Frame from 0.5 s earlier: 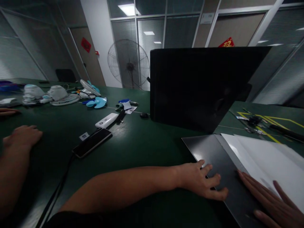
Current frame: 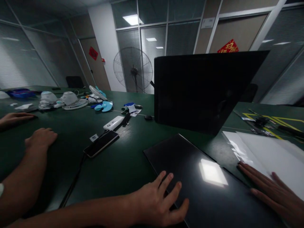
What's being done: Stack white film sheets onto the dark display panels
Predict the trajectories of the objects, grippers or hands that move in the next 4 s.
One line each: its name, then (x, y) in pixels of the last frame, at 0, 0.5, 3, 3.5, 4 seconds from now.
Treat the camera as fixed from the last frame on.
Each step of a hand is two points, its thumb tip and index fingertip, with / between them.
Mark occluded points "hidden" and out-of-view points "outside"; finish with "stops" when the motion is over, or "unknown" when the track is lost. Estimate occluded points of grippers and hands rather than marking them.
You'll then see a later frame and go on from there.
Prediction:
dark display panel: (199, 181) (183, 181) (186, 149) (183, 156) (182, 153)
left hand: (180, 212)/(189, 201) (163, 211)/(170, 194) (167, 164)/(159, 171) (161, 170)/(149, 175) (160, 169)/(151, 176)

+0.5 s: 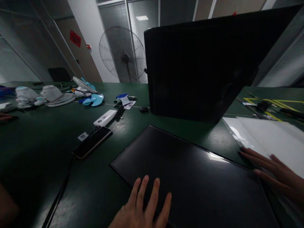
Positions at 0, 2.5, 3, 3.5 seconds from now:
dark display panel: (185, 177) (187, 142) (183, 150) (182, 146)
left hand: (164, 214)/(172, 195) (166, 161)/(158, 169) (160, 169)/(147, 174) (159, 167)/(149, 175)

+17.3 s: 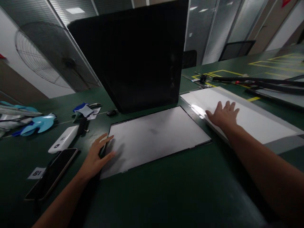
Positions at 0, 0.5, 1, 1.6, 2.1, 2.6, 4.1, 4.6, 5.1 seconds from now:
matte white film sheet: (235, 113) (229, 115) (156, 137) (146, 140) (150, 137) (151, 137) (149, 139) (151, 138) (153, 137)
left hand: (115, 151)/(112, 138) (113, 149)/(115, 142) (93, 144)/(102, 139) (105, 148)/(89, 135) (108, 149)/(112, 149) (109, 150)/(112, 146) (103, 146)/(106, 142) (108, 150)/(108, 138) (108, 150)/(112, 142)
right hand: (207, 111)/(220, 103) (212, 105)/(218, 115) (169, 140)/(159, 136) (166, 150)/(158, 146) (165, 150)/(160, 145) (165, 154)/(155, 146) (165, 153)/(158, 143) (161, 158)/(157, 145) (193, 114)/(198, 104)

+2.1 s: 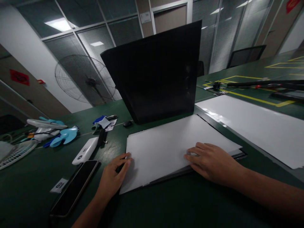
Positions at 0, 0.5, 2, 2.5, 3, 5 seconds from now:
glossy white film sheet: (259, 124) (259, 124) (259, 124) (259, 124) (259, 124) (244, 122)
left hand: (130, 161)/(132, 161) (130, 163)/(132, 157) (126, 158)/(126, 154) (128, 162)/(127, 150) (129, 163)/(131, 154) (131, 166)/(131, 154)
right hand: (192, 163)/(185, 158) (192, 168)/(178, 158) (191, 167)/(181, 155) (189, 173)/(180, 158) (216, 121)/(220, 111) (219, 124)/(224, 118)

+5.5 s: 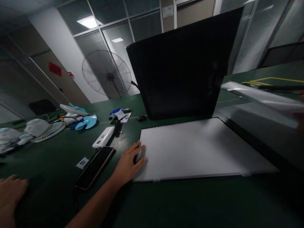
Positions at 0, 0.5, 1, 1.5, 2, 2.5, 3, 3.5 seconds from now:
glossy white film sheet: (251, 135) (208, 141) (199, 153) (197, 153) (195, 152) (195, 148) stops
left hand: (145, 157)/(144, 147) (145, 157)/(144, 147) (142, 154)/(143, 146) (139, 154)/(144, 146) (139, 154)/(144, 146) (141, 153)/(143, 146) (144, 156)/(143, 145) (144, 155)/(143, 146)

